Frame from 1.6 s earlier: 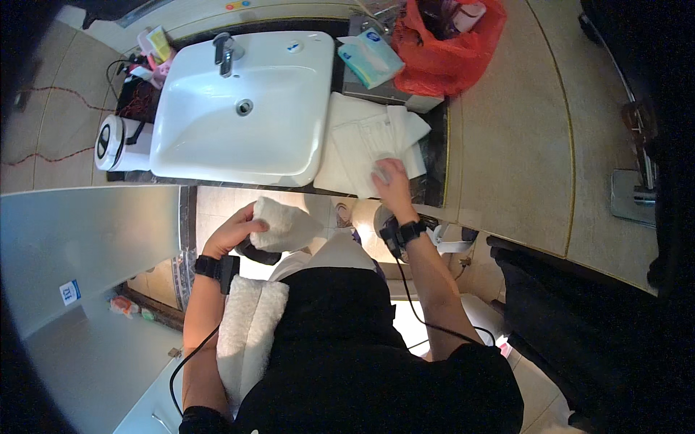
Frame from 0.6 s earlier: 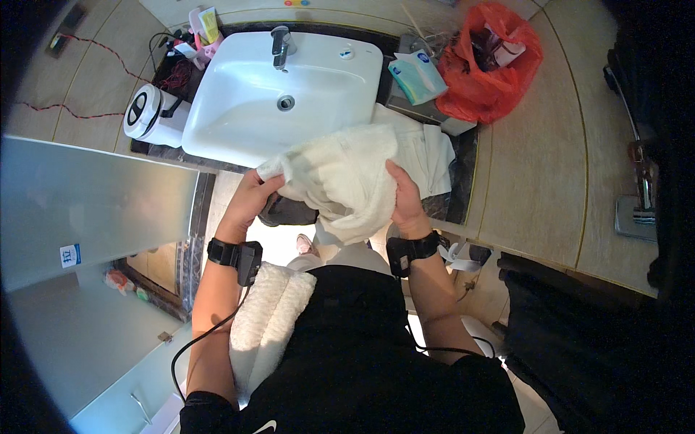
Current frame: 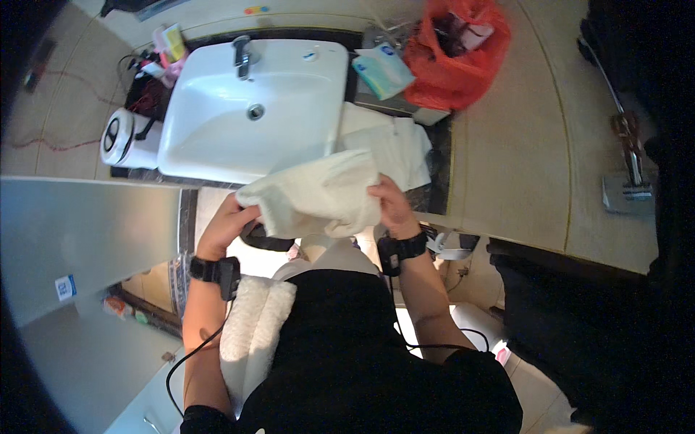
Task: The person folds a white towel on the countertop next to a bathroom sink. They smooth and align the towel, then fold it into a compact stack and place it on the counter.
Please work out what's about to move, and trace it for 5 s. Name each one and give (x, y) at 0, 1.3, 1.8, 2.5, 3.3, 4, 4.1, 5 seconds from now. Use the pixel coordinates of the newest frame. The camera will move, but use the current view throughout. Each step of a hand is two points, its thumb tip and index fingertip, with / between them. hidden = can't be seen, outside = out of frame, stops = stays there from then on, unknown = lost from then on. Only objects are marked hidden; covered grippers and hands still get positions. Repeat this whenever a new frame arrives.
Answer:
white hand towel: (315, 195) (317, 213) (316, 202) (300, 205) (305, 213) (303, 194) (302, 194) (329, 177)
dark gray cloth with pink trim: (267, 239) (269, 246) (273, 237) (269, 220) (277, 244) (266, 242) (261, 242) (268, 243)
left hand: (263, 206)/(271, 193) (274, 219)/(282, 209) (272, 209)/(277, 200) (285, 198)/(274, 183) (289, 236)/(294, 218) (261, 214)/(269, 202) (261, 217)/(269, 205) (274, 216)/(275, 210)
right hand: (370, 189)/(351, 174) (359, 214)/(350, 201) (358, 203)/(351, 191) (317, 222)/(304, 203) (323, 194)/(314, 187) (359, 173)/(356, 153) (354, 180)/(349, 160) (352, 187)/(355, 171)

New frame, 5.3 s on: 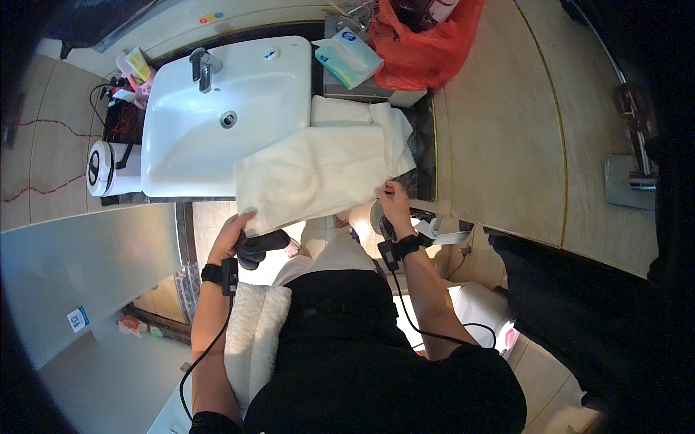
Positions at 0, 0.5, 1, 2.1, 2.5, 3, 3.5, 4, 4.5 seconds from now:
white hand towel: (313, 176) (311, 178) (310, 176) (310, 176) (260, 189) (248, 193) (306, 175) (315, 181) (278, 195)
left hand: (252, 214)/(257, 217) (250, 219)/(252, 222) (252, 207)/(257, 212) (244, 203)/(248, 196) (214, 205)/(218, 179) (170, 214)/(191, 193) (222, 211)/(223, 192) (256, 217)/(253, 203) (222, 215)/(222, 185)
right hand: (378, 190)/(387, 185) (383, 186)/(383, 186) (372, 184)/(382, 180) (388, 183)/(388, 196) (336, 194)/(320, 203) (327, 215)/(314, 192) (394, 139)/(389, 129) (381, 173)/(386, 167) (334, 201)/(336, 178)

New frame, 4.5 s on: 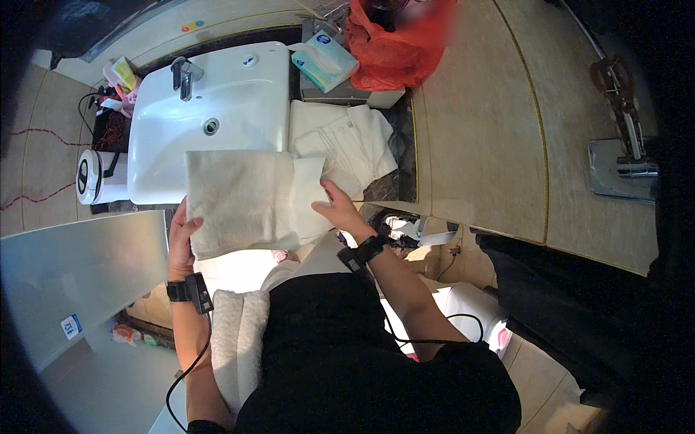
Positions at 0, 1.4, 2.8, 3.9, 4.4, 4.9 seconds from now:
white hand towel: (256, 201) (259, 206) (260, 196) (256, 186) stops
fluffy folded white towel: (239, 342) (239, 346) (236, 332) (247, 341) (249, 341) (258, 342)
left hand: (201, 222)/(201, 192) (202, 229)/(205, 207) (207, 216)/(208, 194) (208, 197)/(207, 182) (219, 198)/(204, 175) (227, 210)/(206, 181)
right hand: (314, 205)/(316, 182) (383, 158)/(384, 152) (369, 145)/(380, 130) (237, 214)/(232, 198) (239, 196)/(248, 200) (244, 212)/(247, 207)

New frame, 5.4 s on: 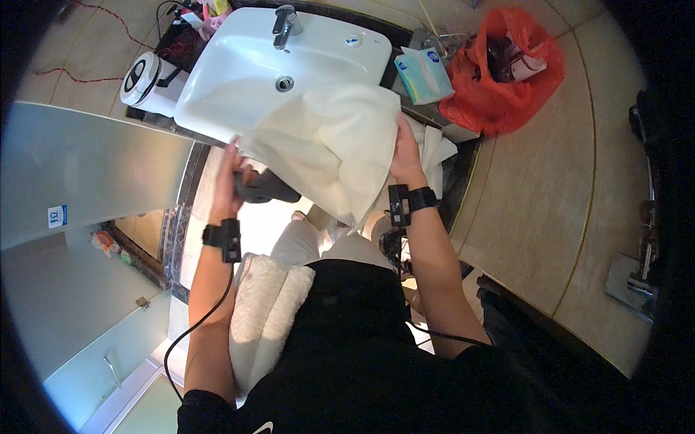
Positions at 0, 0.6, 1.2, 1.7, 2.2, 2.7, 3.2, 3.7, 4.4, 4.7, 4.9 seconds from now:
white hand towel: (329, 146) (336, 154) (327, 176) (343, 128) (347, 166) (351, 168) (346, 169) (348, 144) (349, 174) (346, 170) (343, 173)
dark gray cloth with pink trim: (266, 188) (303, 197) (228, 181) (239, 153) (250, 206) (268, 207) (267, 197) (262, 169) (262, 216) (263, 201) (265, 204)
fluffy folded white towel: (267, 315) (264, 295) (223, 287) (231, 288) (231, 290) (231, 287) (240, 284) (241, 283) (238, 291) stops
left hand: (234, 148)/(241, 138) (317, 177)/(314, 185) (246, 154)/(253, 148) (227, 116)/(233, 114) (256, 173)/(258, 175) (262, 174)/(263, 181) (275, 179)/(277, 174) (259, 126)/(255, 136) (278, 186)/(280, 180) (281, 176)/(283, 177) (279, 182)/(283, 174)
right hand: (390, 118)/(374, 114) (378, 161)/(374, 160) (443, 186)/(439, 179) (480, 143)/(483, 135) (430, 204)/(427, 200) (433, 204)/(430, 211) (424, 205)/(423, 213) (473, 132)/(470, 139) (419, 205)/(427, 201) (381, 163)/(385, 153) (397, 159)/(403, 152)

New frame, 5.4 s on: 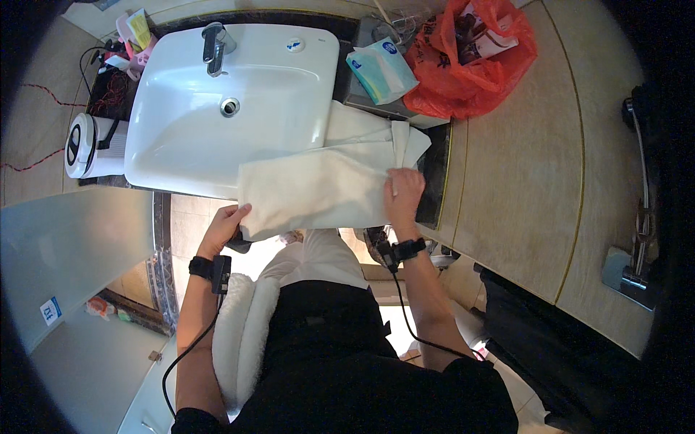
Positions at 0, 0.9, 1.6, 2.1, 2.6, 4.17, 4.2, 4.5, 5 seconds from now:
white hand towel: (320, 193) (329, 189) (340, 185) (337, 194) (326, 173) (325, 187) (325, 186) (321, 185) (330, 179)
dark gray cloth with pink trim: (239, 242) (269, 241) (270, 241) (278, 242) hidden (189, 168) (177, 157) (202, 176) (199, 175)
fluffy folded white towel: (243, 334) (255, 345) (255, 331) (251, 330) (260, 322) (262, 305) (260, 305) (270, 322) (247, 353)
left hand: (251, 208)/(250, 217) (288, 220)/(290, 183) (303, 219)/(303, 215) (302, 218)/(309, 216) (248, 186)/(272, 193) (161, 147)/(170, 140) (136, 150)/(148, 140) (206, 190)/(200, 183) (208, 196)/(205, 189)
right hand: (388, 182)/(389, 173) (289, 190)/(281, 189) (322, 181)/(320, 174) (323, 204)/(321, 177) (448, 170)/(441, 128) (385, 153)/(390, 146) (381, 152)/(385, 146) (363, 157)/(364, 150) (251, 340)/(228, 342)

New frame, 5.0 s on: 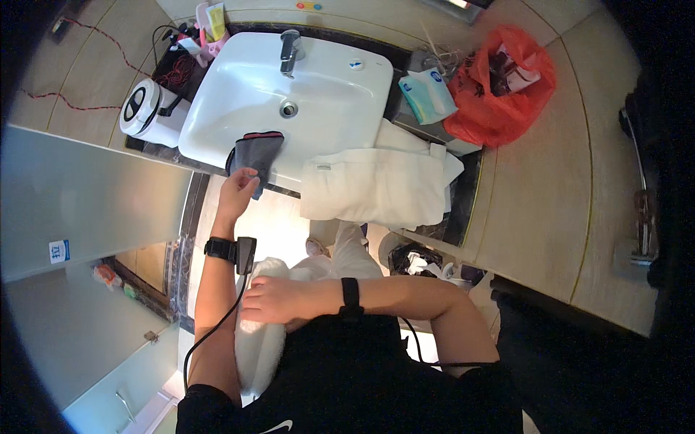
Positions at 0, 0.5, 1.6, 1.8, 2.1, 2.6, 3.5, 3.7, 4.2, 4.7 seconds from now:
white hand towel: (372, 188) (380, 185) (370, 199) (371, 199) (369, 199) (373, 194) (376, 187) (381, 185) (379, 230) (368, 245)
fluffy folded white towel: (263, 331) (244, 340) (291, 303) (293, 304) (289, 301) (290, 300) (275, 313) (270, 320) (263, 345) (258, 341)
left hand: (258, 180)/(256, 174) (326, 189)/(328, 187) (311, 177)/(318, 167) (313, 182)/(316, 173) (316, 178)/(314, 173) (321, 178)/(320, 170) (307, 175)/(309, 167) (284, 176)/(288, 168) (223, 198)/(213, 188) (205, 221)/(195, 206)
right hand: (270, 320)/(247, 315) (260, 345)/(238, 336) (435, 189)/(436, 180) (436, 180)/(438, 174) (432, 177)/(434, 172) (447, 189)/(451, 185) (457, 181)/(457, 175) (494, 204)/(492, 197) (527, 276)/(526, 266) (510, 296)/(512, 282)

